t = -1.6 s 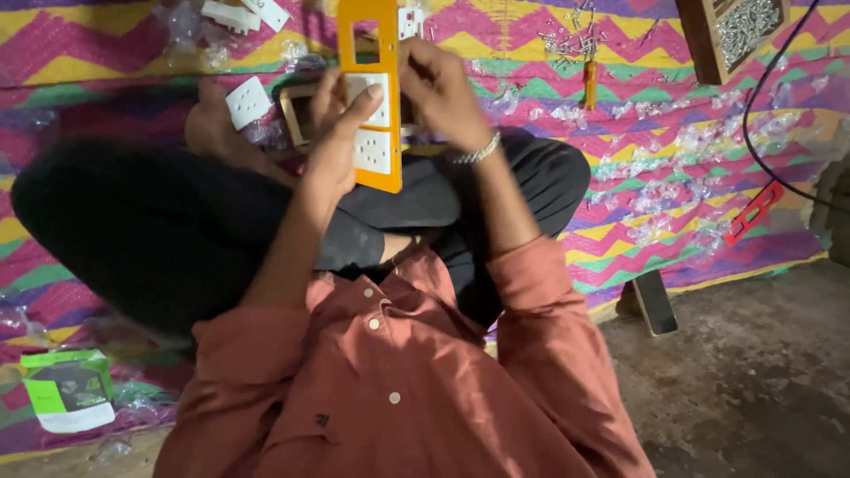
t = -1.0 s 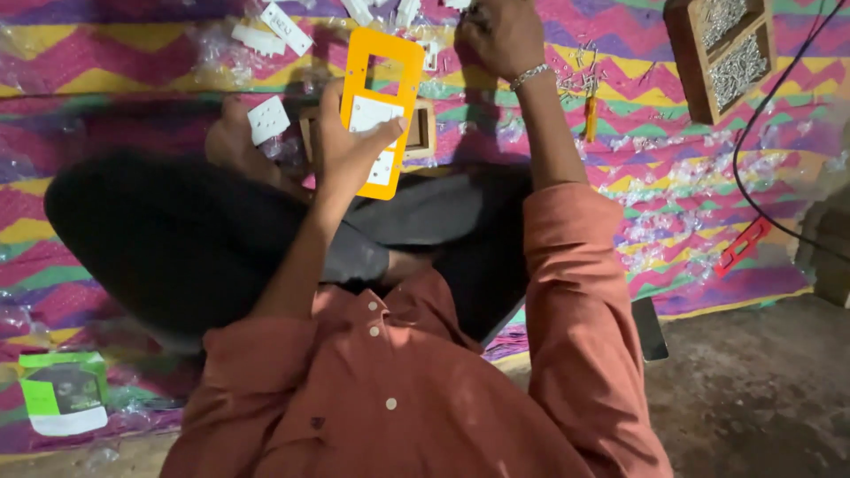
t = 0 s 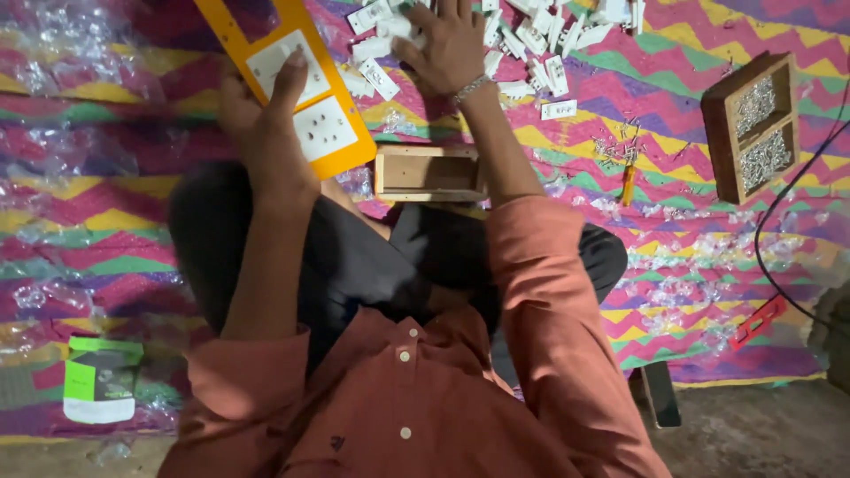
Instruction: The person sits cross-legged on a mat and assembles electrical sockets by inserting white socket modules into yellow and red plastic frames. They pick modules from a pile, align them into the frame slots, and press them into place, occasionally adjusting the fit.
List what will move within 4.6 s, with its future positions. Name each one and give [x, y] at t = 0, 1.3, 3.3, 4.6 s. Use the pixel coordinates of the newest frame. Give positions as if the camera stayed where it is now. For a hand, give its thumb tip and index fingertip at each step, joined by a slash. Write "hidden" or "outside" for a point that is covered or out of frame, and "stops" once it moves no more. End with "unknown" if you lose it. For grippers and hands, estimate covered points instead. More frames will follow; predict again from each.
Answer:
yellow plastic switchboard frame: [286, 69] [405, 102] [421, 129] [468, 249]
left hand: [300, 66]/[270, 54] [426, 105]/[389, 90] [440, 133]/[407, 109] [483, 269]/[493, 217]
right hand: [392, 52]/[406, 17] [503, 40]/[506, 16] unknown

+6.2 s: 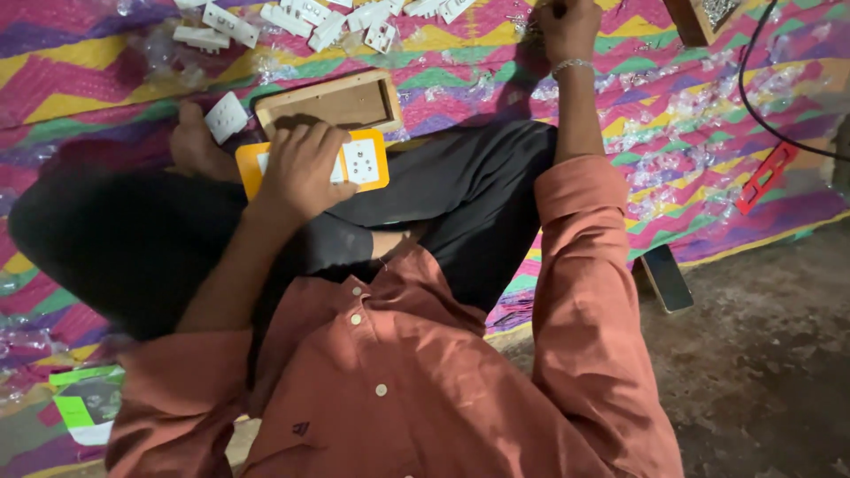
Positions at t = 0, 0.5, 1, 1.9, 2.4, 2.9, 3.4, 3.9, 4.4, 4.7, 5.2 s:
yellow plastic switchboard frame: [313, 167] [314, 167] [317, 168] [315, 167] [307, 171] [309, 107] [283, 124] [304, 126] [315, 132] stops
white socket module: [361, 161] [362, 160] [361, 161] [357, 164] [356, 172] [311, 95] [275, 77] [300, 81] [318, 87] stops
left hand: [352, 188]/[343, 142] [354, 188]/[343, 142] [353, 183]/[345, 142] [355, 193]/[346, 143] [347, 201]/[352, 147] [323, 138]/[293, 92] [243, 103]/[295, 81] [257, 96]/[318, 79] [277, 100]/[336, 94] stops

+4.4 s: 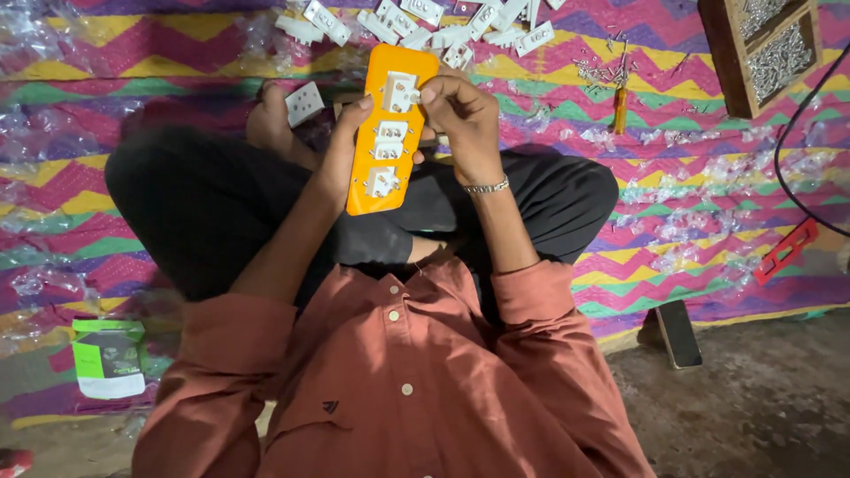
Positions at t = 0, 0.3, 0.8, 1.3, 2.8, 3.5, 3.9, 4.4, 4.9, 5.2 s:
yellow plastic switchboard frame: [389, 133] [390, 134] [392, 133] [392, 133] [382, 127] [361, 132] [356, 80] [376, 111] stops
white socket module: [401, 93] [403, 93] [402, 91] [403, 92] [388, 85] [369, 88] [363, 74] [406, 99] stops
left hand: [364, 98]/[413, 101] [365, 99]/[412, 102] [363, 96]/[414, 99] [363, 95]/[415, 101] [340, 85]/[401, 86] [311, 93]/[368, 87] [378, 113]/[350, 58] [411, 136]/[402, 114] [407, 140]/[402, 112] [409, 144]/[402, 113]
right hand: [429, 95]/[424, 98] [432, 98]/[428, 99] [428, 98]/[425, 91] [425, 98]/[426, 90] [443, 116]/[426, 82] [422, 128]/[394, 84] [539, 78]/[543, 62] [606, 58]/[613, 53] [602, 51]/[608, 45] [593, 53]/[601, 51]

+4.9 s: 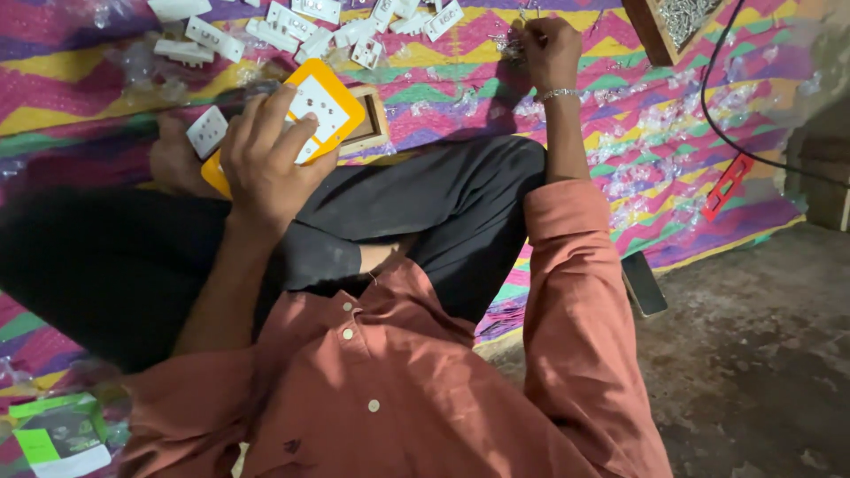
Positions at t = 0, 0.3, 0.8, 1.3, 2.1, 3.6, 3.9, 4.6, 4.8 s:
yellow plastic switchboard frame: [283, 130] [285, 131] [287, 131] [284, 134] [287, 135] [279, 130] [303, 139] [323, 149] [326, 151]
white socket module: [316, 106] [320, 108] [326, 108] [325, 109] [327, 109] [280, 83] [311, 93] [337, 110] [344, 117]
left hand: [328, 149]/[313, 122] [331, 152]/[315, 123] [335, 144]/[318, 123] [337, 147]/[320, 125] [331, 144]/[317, 130] [262, 105]/[272, 78] [270, 116]/[305, 105] [317, 120]/[339, 113] [321, 122]/[343, 115]
right hand: [514, 21]/[519, 13] [507, 23]/[515, 19] [528, 3]/[530, 4] [361, 122]/[360, 118] [352, 126]/[352, 121] unknown

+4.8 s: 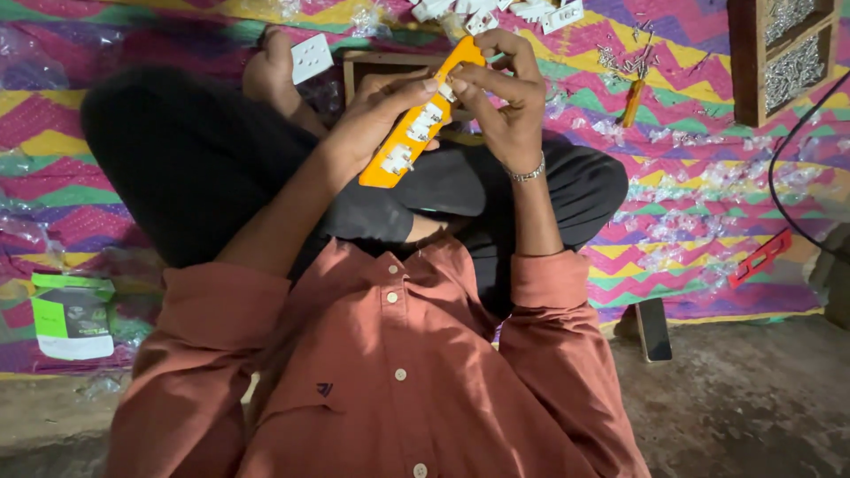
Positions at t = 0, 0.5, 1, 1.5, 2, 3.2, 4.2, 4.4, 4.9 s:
yellow plastic switchboard frame: [420, 116] [419, 120] [416, 118] [416, 121] [422, 131] [420, 124] [421, 118] [420, 122] [404, 91]
white socket module: [449, 88] [448, 93] [443, 89] [448, 93] [454, 97] hidden [456, 71] [454, 78] [449, 94]
left hand: [429, 85]/[445, 85] [431, 86]/[450, 88] [428, 84]/[443, 84] [434, 93]/[447, 82] [435, 98]/[450, 84] [435, 98]/[443, 69] [423, 87]/[442, 87] [424, 90]/[440, 89] [420, 128]/[455, 57]
right hand: [455, 87]/[456, 74] [455, 91]/[455, 80] [451, 86]/[455, 74] [460, 73]/[463, 58] [479, 69]/[463, 47] [459, 62]/[462, 25] [452, 73]/[466, 23] [456, 69]/[462, 32] [502, 81]/[488, 78]

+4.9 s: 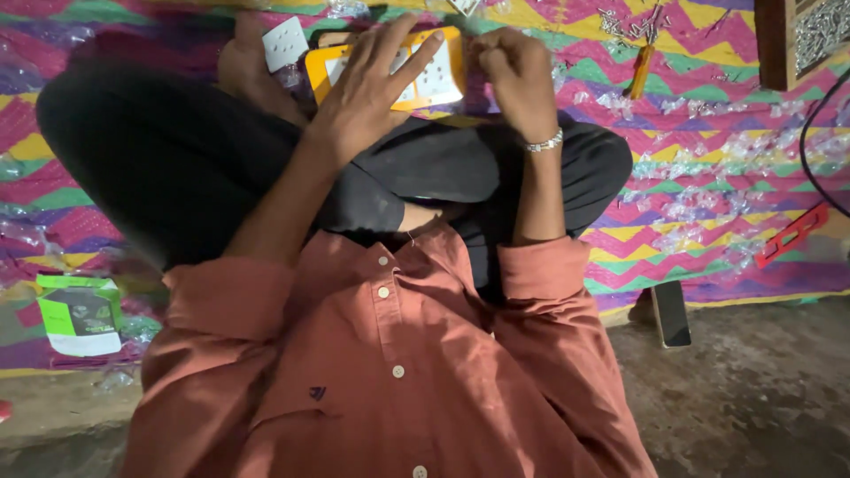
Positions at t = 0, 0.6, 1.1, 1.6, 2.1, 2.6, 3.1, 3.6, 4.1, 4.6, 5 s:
yellow plastic switchboard frame: [386, 72] [394, 68] [409, 67] [410, 66] [409, 66] [407, 66] [407, 67] [555, 33] [718, 299] [588, 304] [588, 304]
white socket module: [436, 72] [434, 65] [453, 66] [458, 66] [458, 66] hidden hidden hidden hidden [568, 279] hidden
shallow rectangular wooden box: [385, 56] [396, 75] [411, 74] [414, 74] [413, 74] [410, 74] [410, 75] [507, 23] [624, 277] [542, 278] hidden
left hand: [408, 111]/[437, 30] [373, 114]/[354, 23] [387, 83]/[328, 1] [368, 68]/outside [358, 54]/outside [347, 45]/[348, 12] [346, 39]/[345, 12] [319, 7]/outside [307, 12]/outside [344, 25]/[337, 6] [348, 0]/outside
right hand: [493, 55]/[479, 52] [461, 83]/[473, 44] [470, 70]/[489, 10] [471, 85]/[491, 28] [442, 113]/[470, 13] [412, 101]/[405, 23] [412, 96]/[402, 27] [491, 67]/[567, 24] [612, 273]/[652, 283] [581, 256]/[617, 269] [583, 128]/[618, 117]

